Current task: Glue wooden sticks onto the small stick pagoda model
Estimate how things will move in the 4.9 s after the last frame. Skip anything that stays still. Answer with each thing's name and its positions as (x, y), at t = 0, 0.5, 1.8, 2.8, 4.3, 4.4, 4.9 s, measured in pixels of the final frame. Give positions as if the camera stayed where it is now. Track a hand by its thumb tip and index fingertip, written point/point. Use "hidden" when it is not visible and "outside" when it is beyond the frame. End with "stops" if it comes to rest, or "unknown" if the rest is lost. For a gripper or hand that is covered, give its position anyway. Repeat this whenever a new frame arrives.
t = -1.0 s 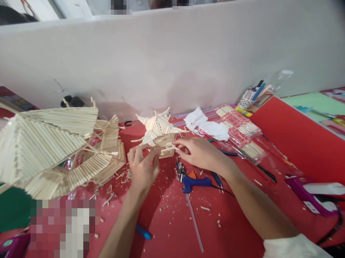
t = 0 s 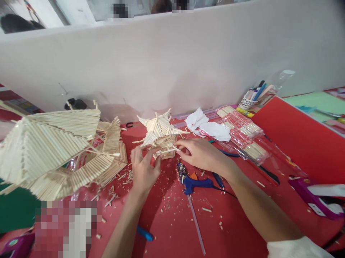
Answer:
short wooden stick: (175, 148) (176, 148) (175, 148) (175, 148) (191, 164) (192, 164) (188, 164)
left hand: (159, 154)/(159, 149) (159, 153)/(159, 152) (159, 153)/(159, 153) (159, 153)/(158, 150) (68, 251)/(76, 228) (69, 251)/(76, 228) outside/(47, 255)
right hand: (179, 150)/(174, 149) (179, 151)/(174, 150) (179, 151)/(173, 149) (178, 152)/(173, 150) (193, 167)/(190, 167) (193, 166)/(191, 166) (189, 168)/(186, 167)

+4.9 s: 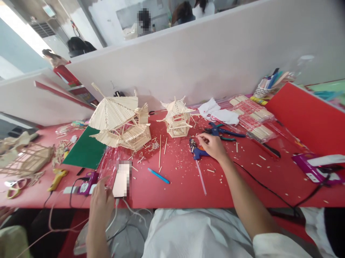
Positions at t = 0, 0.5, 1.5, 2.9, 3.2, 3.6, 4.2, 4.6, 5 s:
left hand: (109, 188)/(110, 177) (112, 204)/(114, 192) (113, 203)/(114, 190) (115, 204)/(119, 193) (118, 203)/(122, 191) (124, 194)/(124, 181) (116, 191)/(115, 178) (116, 191)/(118, 179) (118, 189)/(121, 177)

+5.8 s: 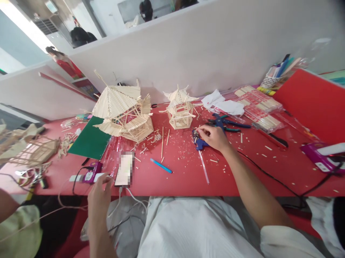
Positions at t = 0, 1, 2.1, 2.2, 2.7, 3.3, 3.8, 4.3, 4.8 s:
left hand: (110, 179)/(109, 175) (117, 184)/(120, 179) (115, 183)/(119, 178) (117, 183)/(120, 178) (111, 180)/(111, 176) (118, 172)/(124, 158) (120, 172)/(117, 166) (125, 177)/(118, 166) (125, 178)/(119, 168)

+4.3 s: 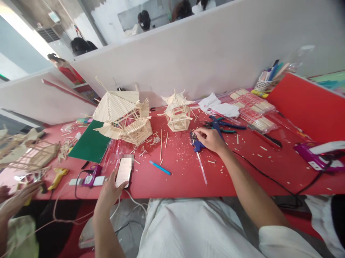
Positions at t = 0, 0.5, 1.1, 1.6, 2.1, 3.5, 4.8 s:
left hand: (125, 179)/(118, 168) (125, 180)/(119, 171) (124, 181)/(118, 171) (113, 195)/(121, 182) (116, 190)/(121, 178) (117, 187)/(117, 175) (116, 190)/(121, 181)

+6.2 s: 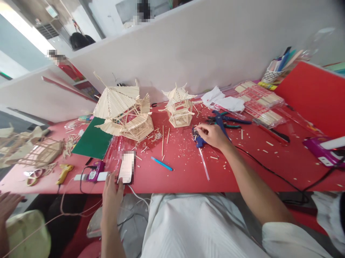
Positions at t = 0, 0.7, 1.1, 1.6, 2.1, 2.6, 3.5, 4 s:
left hand: (122, 178)/(119, 170) (119, 179)/(120, 171) (118, 180)/(119, 171) (122, 171)/(125, 161) (120, 172)/(117, 169) (121, 179)/(118, 174) (148, 154)/(150, 149) (163, 132)/(164, 129)

